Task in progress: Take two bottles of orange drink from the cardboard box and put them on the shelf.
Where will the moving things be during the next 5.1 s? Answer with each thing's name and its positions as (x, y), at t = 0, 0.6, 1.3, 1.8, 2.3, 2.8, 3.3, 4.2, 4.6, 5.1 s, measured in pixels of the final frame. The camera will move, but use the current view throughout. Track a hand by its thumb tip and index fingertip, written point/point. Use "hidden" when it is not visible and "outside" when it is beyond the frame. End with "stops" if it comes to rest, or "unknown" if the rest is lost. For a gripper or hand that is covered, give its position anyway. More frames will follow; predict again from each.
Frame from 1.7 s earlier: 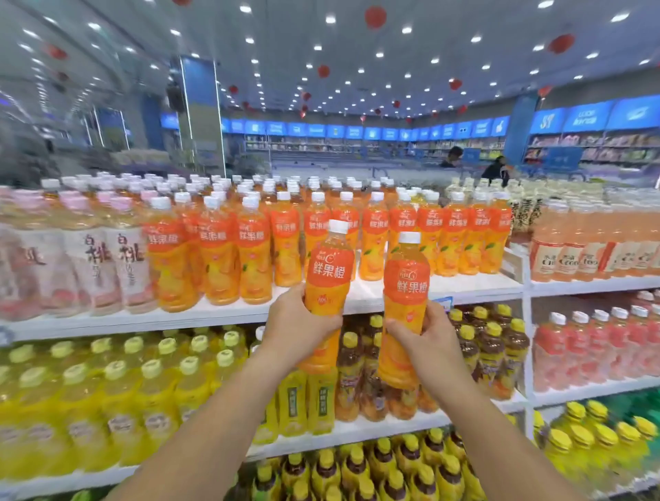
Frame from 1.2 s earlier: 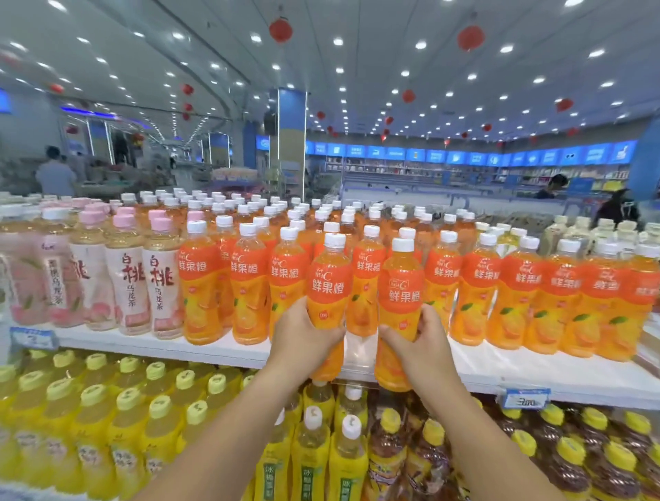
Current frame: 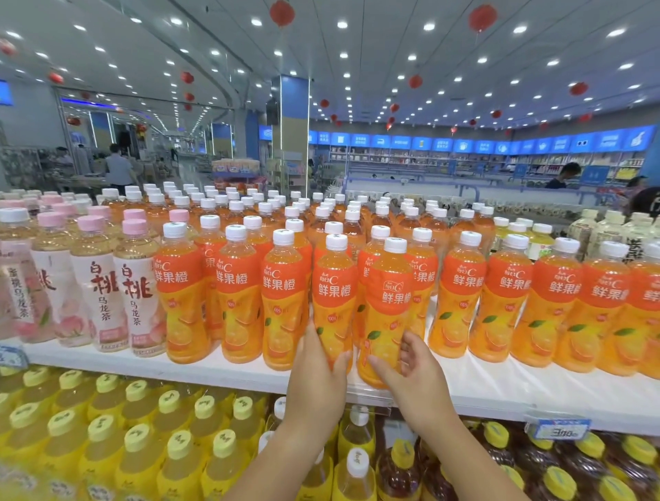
left hand: (345, 346)/(320, 310) (343, 342)/(320, 320) (343, 346)/(320, 318) (341, 350)/(325, 318) (330, 350)/(319, 338) (371, 399)/(367, 377) outside unknown
right hand: (368, 357)/(386, 329) (363, 350)/(376, 324) (363, 351)/(374, 325) (362, 349)/(382, 323) (395, 349)/(392, 333) (445, 424)/(448, 397) outside unknown

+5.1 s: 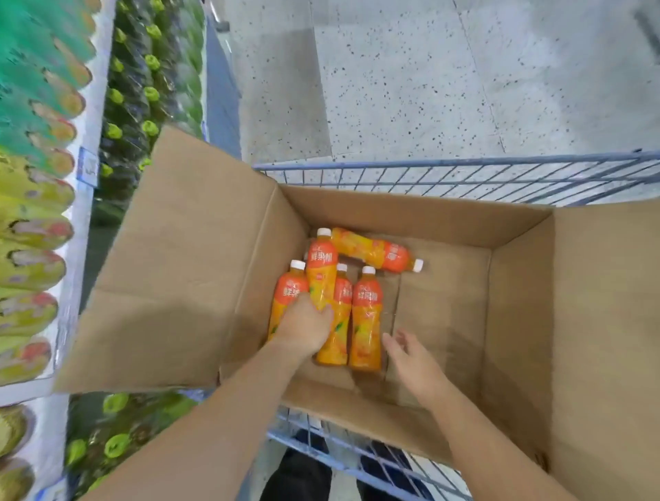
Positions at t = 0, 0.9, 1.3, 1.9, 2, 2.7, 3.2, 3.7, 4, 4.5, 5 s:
orange drink bottle: (322, 271) (334, 288) (331, 302) (302, 277) (279, 248) hidden hidden hidden hidden hidden hidden
orange drink bottle: (366, 320) (379, 323) (391, 328) (433, 321) (449, 301) hidden hidden hidden hidden hidden hidden
left hand: (331, 303)/(320, 306) (356, 310)/(340, 297) (355, 315)/(337, 297) (342, 287)/(305, 267) (317, 262)/(277, 241) unknown
right hand: (384, 331)/(397, 325) (369, 336)/(372, 325) (380, 342)/(388, 329) (397, 360)/(420, 296) (402, 363)/(429, 272) unknown

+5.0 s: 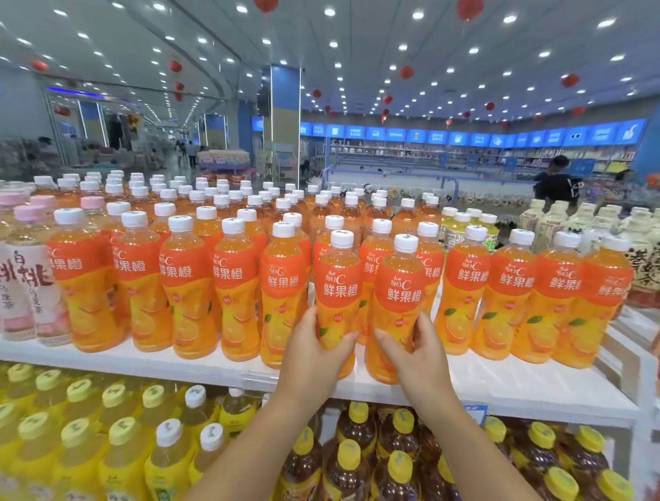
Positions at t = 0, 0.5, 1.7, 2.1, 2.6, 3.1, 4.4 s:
orange drink bottle: (395, 310) (391, 307) (375, 304) (376, 304) (377, 304) (377, 304) hidden
left hand: (357, 329)/(341, 308) (345, 335)/(323, 309) (338, 337)/(315, 306) (331, 335)/(320, 306) (321, 344)/(309, 333) (325, 431)/(330, 402) unknown
right hand: (377, 330)/(390, 305) (375, 342)/(387, 321) (364, 341)/(374, 317) (365, 339)/(368, 318) (385, 343)/(388, 324) (417, 446)/(426, 420) unknown

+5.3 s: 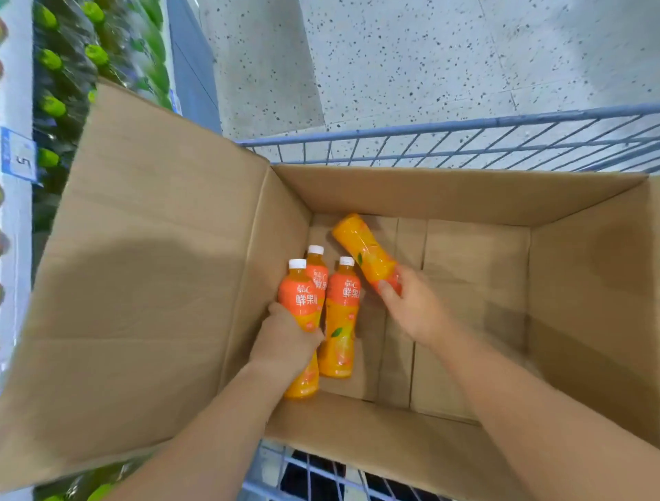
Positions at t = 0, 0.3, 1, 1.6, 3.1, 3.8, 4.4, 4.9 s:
orange drink bottle: (300, 329) (302, 329) (317, 336) (323, 339) hidden hidden hidden hidden
orange drink bottle: (368, 255) (376, 263) (396, 310) (397, 316) hidden hidden hidden hidden
left hand: (322, 329)/(287, 315) (324, 329)/(286, 308) (340, 339)/(309, 316) (350, 348)/(329, 332) unknown
right hand: (379, 282)/(387, 272) (375, 284)/(385, 271) (407, 335)/(392, 309) (377, 337)/(386, 328) unknown

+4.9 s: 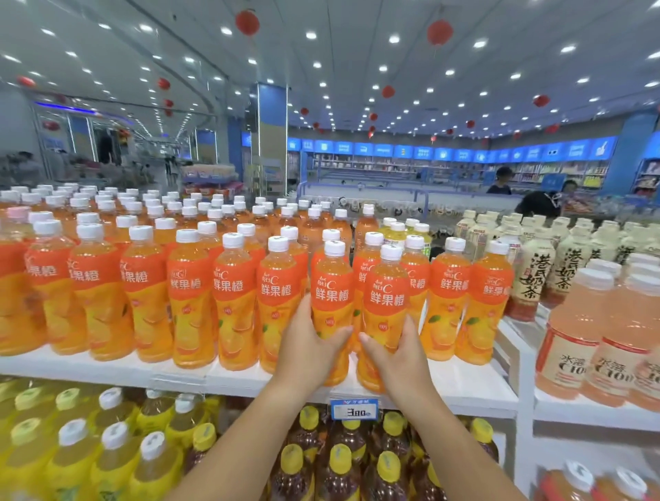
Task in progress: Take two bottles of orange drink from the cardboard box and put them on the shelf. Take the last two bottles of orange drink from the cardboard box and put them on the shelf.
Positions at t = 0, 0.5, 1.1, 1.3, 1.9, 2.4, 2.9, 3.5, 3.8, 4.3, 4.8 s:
orange drink bottle: (384, 318) (384, 318) (374, 313) stops
left hand: (352, 324)/(334, 294) (345, 347)/(324, 326) (342, 342)/(325, 336) (340, 341)/(325, 336) (341, 341)/(320, 333) (332, 350)/(326, 340) (346, 410)/(347, 398) outside outside unknown
right hand: (362, 334)/(378, 305) (367, 353)/(376, 326) (361, 350)/(371, 323) (362, 350)/(370, 324) (361, 352)/(367, 327) (371, 354)/(376, 331) (427, 431)/(429, 404) outside unknown

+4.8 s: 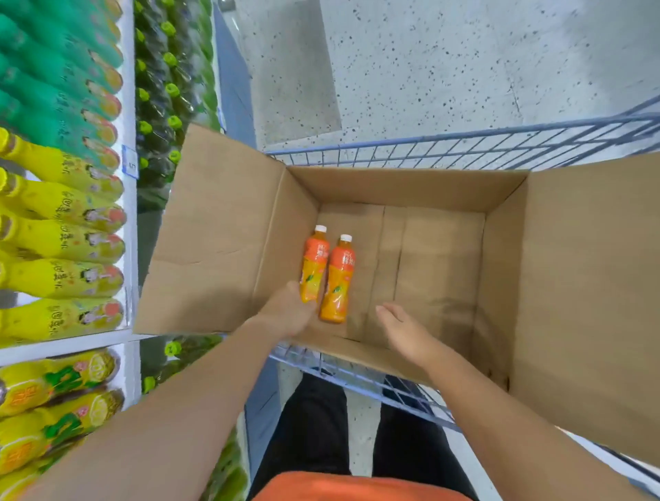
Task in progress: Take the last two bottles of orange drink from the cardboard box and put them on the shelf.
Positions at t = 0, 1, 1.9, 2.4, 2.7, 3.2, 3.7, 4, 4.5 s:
orange drink bottle: (313, 265) (326, 280) (294, 272) (87, 152) outside hidden hidden hidden hidden
orange drink bottle: (337, 280) (364, 284) (362, 275) (181, 136) outside hidden hidden hidden hidden
left hand: (311, 301)/(308, 299) (330, 283)/(320, 267) (304, 280)/(286, 275) (45, 156)/(9, 149) outside unknown
right hand: (380, 303)/(384, 302) (354, 291)/(368, 284) (344, 288)/(357, 280) (158, 181)/(178, 156) outside unknown

